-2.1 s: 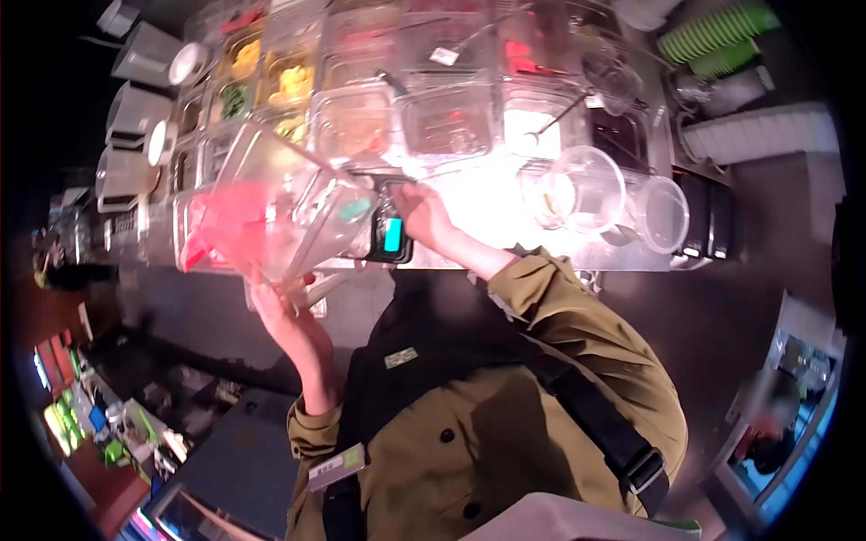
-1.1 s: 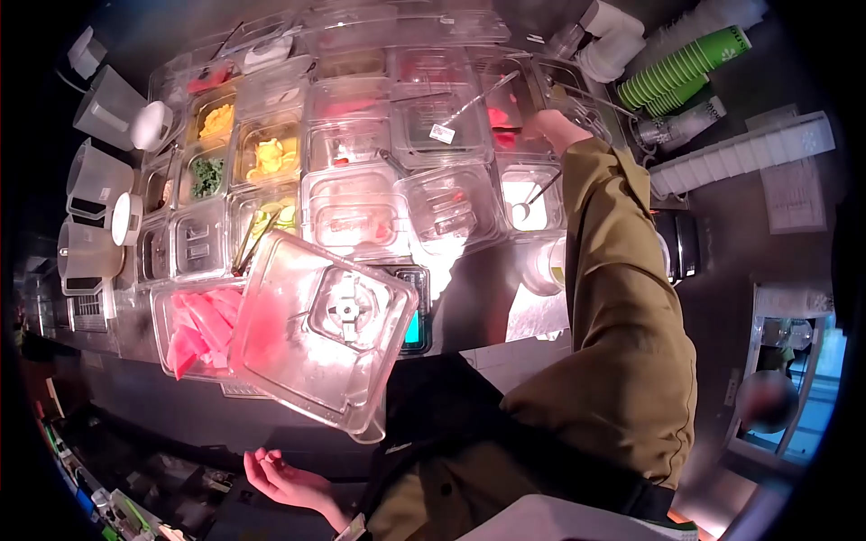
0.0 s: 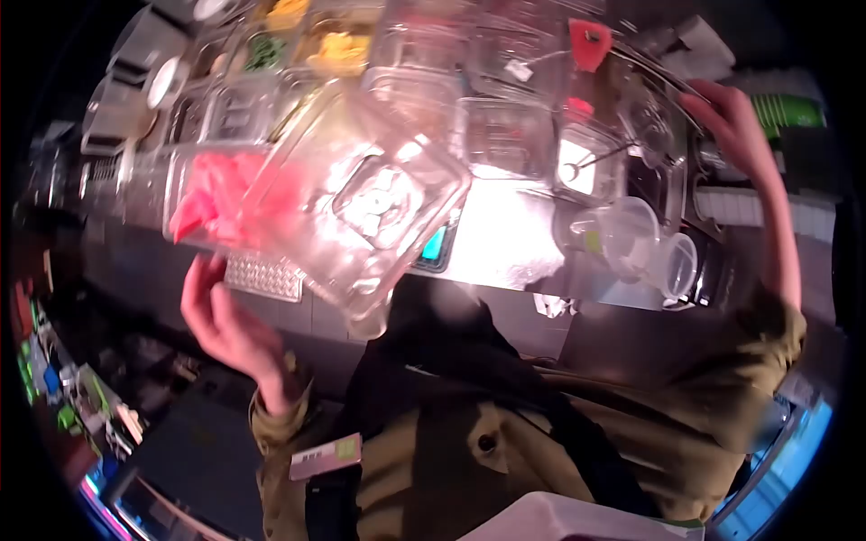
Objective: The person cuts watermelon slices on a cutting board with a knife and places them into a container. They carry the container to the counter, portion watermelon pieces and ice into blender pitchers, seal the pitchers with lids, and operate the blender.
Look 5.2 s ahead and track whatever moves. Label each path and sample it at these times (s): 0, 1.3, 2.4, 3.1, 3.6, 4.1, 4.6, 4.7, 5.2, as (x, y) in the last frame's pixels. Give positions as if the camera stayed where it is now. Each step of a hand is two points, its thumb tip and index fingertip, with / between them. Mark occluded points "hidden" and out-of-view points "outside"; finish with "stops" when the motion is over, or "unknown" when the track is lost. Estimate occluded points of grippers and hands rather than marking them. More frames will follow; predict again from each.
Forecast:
metal tongs: (647, 68) (602, 95) (588, 77) (597, 74) (608, 77) (480, 153) (681, 146) (668, 154) (585, 289)
left hand: (214, 285)/(195, 260) (208, 329)/(188, 309) (201, 336)/(185, 323) (189, 294)/(171, 276) (179, 318)/(161, 299) (147, 257)/(142, 240) (196, 266)/(196, 262) (212, 254)/(218, 260) (225, 235)/(218, 234)
right hand: (679, 101)/(681, 93) (616, 101)/(619, 95) (603, 81)/(606, 82) (615, 86)/(618, 84) (625, 83)/(627, 82) (542, 185)/(527, 128) (698, 207)/(684, 178) (683, 217)/(667, 188) (600, 326)/(585, 309)

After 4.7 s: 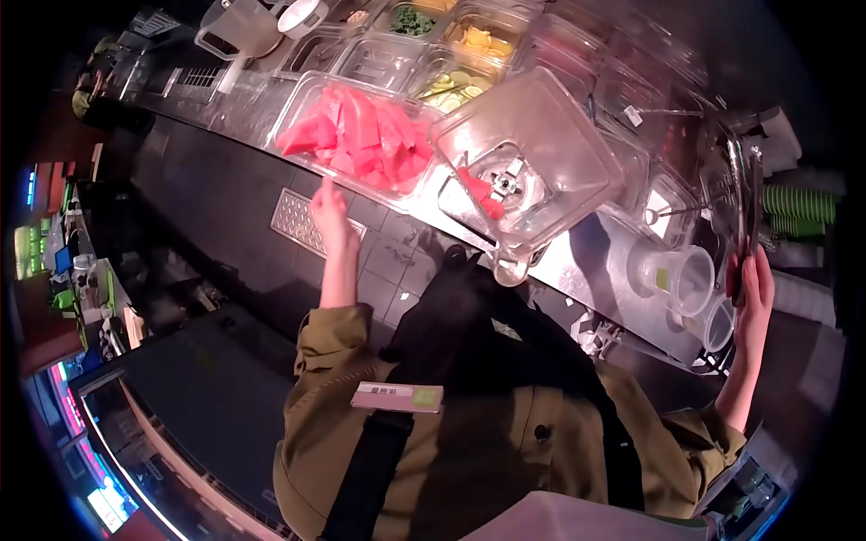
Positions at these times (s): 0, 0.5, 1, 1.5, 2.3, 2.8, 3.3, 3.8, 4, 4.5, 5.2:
metal tongs: (744, 210) (701, 268) (289, 135) (575, 182) (589, 251) (365, 161) (420, 128) (563, 192) (482, 116) (445, 138) (369, 167)
clear container of watermelon pieces: (359, 138) (360, 141) (281, 159) (294, 150) (296, 138) (277, 146) (294, 137) (296, 138) (280, 136) (284, 139) (268, 142)
left hand: (327, 177)/(329, 186) (341, 167)/(332, 164) (255, 185)/(246, 175) (262, 200)/(258, 172) (265, 172)/(254, 170) (256, 185)/(242, 185) (272, 179)/(257, 181) (273, 179)/(256, 178) (268, 178)/(248, 181) (269, 178)/(251, 183) (264, 184)/(244, 192)
right hand: (747, 257)/(738, 235) (710, 291)/(694, 288) (301, 151)/(366, 153) (579, 270)/(617, 238) (581, 331)/(624, 301) (382, 182)/(434, 175) (469, 182)/(509, 167) (599, 230)/(639, 232) (503, 185)/(565, 187) (497, 203)/(527, 179) (380, 189)/(421, 161)

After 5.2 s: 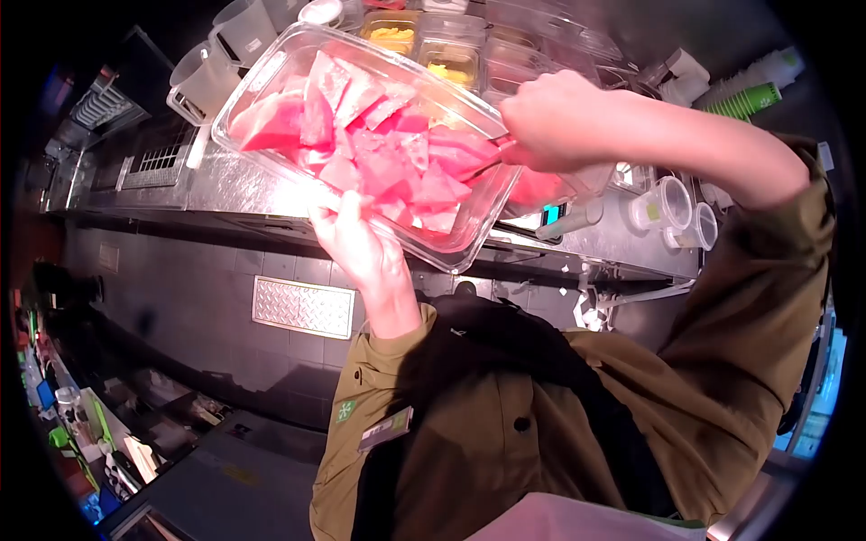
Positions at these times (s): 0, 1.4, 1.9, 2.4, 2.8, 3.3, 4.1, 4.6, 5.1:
metal tongs: (498, 149) (696, 144) (594, 135) (476, 141) (390, 155) (635, 114) (589, 99) (354, 147) (623, 122)
clear container of watermelon pieces: (368, 146) (374, 129) (373, 146) (372, 166) (350, 163) (358, 166) (392, 169) (360, 188) (356, 187)
left hand: (363, 193)/(340, 205) (359, 171)/(346, 180) unknown
right hand: (518, 161)/(541, 136) (728, 165)/(741, 174) unknown

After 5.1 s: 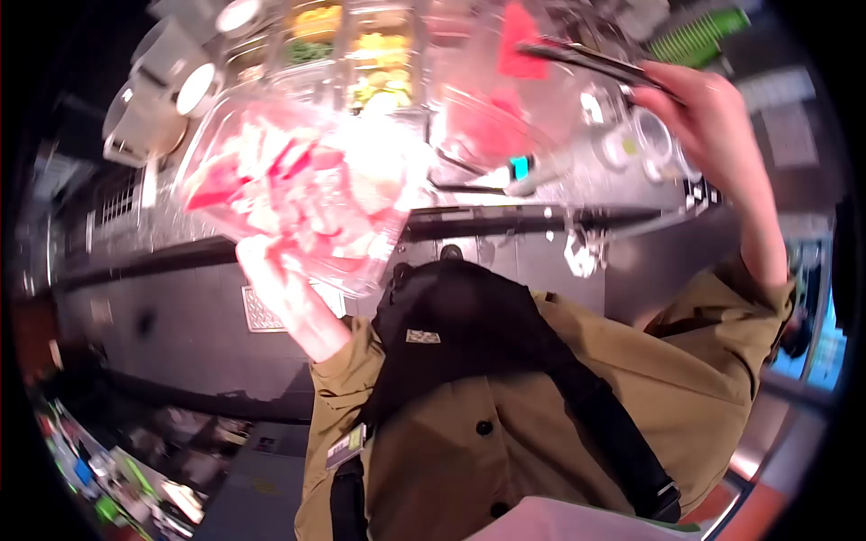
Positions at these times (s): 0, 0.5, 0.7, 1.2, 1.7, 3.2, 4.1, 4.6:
metal tongs: (593, 64) (746, 233) (745, 218) (728, 177) (606, 81) (577, 77) (571, 85) (523, 37)
clear container of watermelon pieces: (304, 189) (280, 175) stops
clear plastic cup with green label: (633, 141) (633, 141) (633, 141) (640, 142) (588, 299) (490, 179) (480, 187) (156, 274)
left hand: (276, 249)/(267, 238) (293, 209)/(289, 197) (294, 200)/(293, 192) (641, 174)/(637, 166) (580, 300)/(527, 272) (451, 177)/(435, 182) (424, 194)/(418, 193) (145, 310)/(149, 303)
right hand: (639, 90)/(643, 75) (757, 205)/(742, 209) (751, 225)/(737, 218) (734, 205)/(726, 200) (649, 95)/(646, 77) (633, 69)/(606, 34) (653, 70)/(617, 28) (589, 54)/(567, 30)

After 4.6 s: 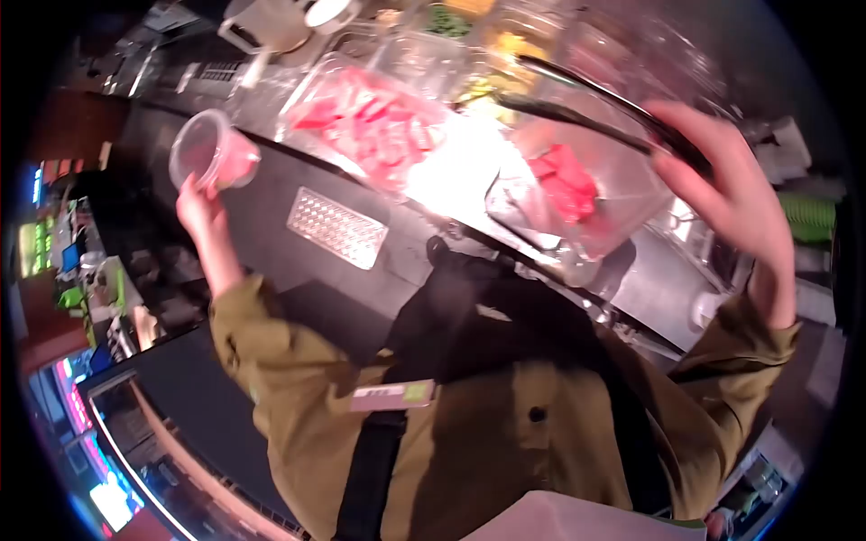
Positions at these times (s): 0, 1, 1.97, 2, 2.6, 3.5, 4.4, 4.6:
clear blender pitcher: (585, 173) (578, 186) (114, 166) (113, 162) (121, 84) (133, 61) stops
metal tongs: (602, 115) (382, 164) hidden hidden hidden hidden hidden hidden
clear plastic cup with green label: (214, 156) (268, 79) (268, 79) (268, 79) hidden hidden hidden hidden
metal ice scoop: hidden hidden hidden hidden hidden (215, 57) (201, 59) (173, 53)
steel ice bin lid: hidden hidden (80, 158) (80, 158) (119, 79) hidden hidden hidden
left hand: (192, 178)/(198, 174) (598, 286)/(596, 254) (118, 188)/(119, 195) (116, 180)/(117, 187) (122, 92)/(121, 95) (126, 65)/(123, 66) (138, 84)/(138, 70) (147, 74)/(149, 56)
right hand: (658, 169)/(653, 131) (594, 378)/(612, 381) (186, 146)/(189, 141) (180, 137)/(184, 132) (188, 67)/(189, 60) (213, 58)/(216, 59) (204, 52)/(205, 54) (174, 44)/(176, 46)

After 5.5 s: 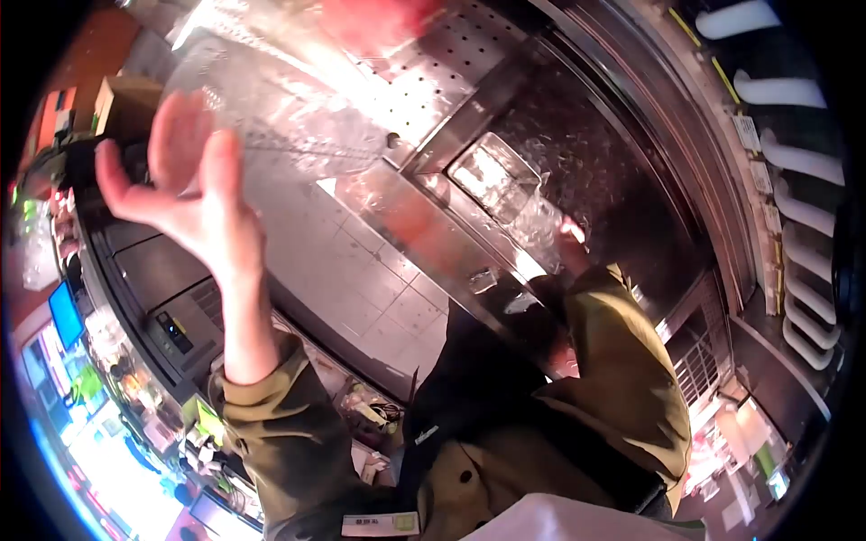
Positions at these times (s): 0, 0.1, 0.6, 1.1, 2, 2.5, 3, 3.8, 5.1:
clear blender pitcher: (376, 20) (376, 20) (376, 20) (376, 20) (376, 20) (376, 20) (376, 20) outside hidden
metal ice scoop: (539, 227) (537, 219) (628, 200) (721, 190) (616, 229) (728, 263) (497, 179) hidden hidden
tall clear shaker cup: (277, 108) (258, 120) (411, 208) (399, 83) (414, 213) (480, 335) (109, 77) outside hidden
left hand: (222, 123)/(112, 151) (230, 126)/(116, 151) (503, 247)/(553, 120) (483, 179)/outside (419, 256)/(307, 166) (500, 374)/(268, 229) unknown
right hand: (558, 234)/(564, 234) (556, 236)/(561, 237) (671, 224)/(667, 232) (771, 220)/(768, 222) (654, 234)/(649, 235) (789, 320)/(781, 278) (538, 187)/(547, 179) (369, 41)/(375, 28) unknown

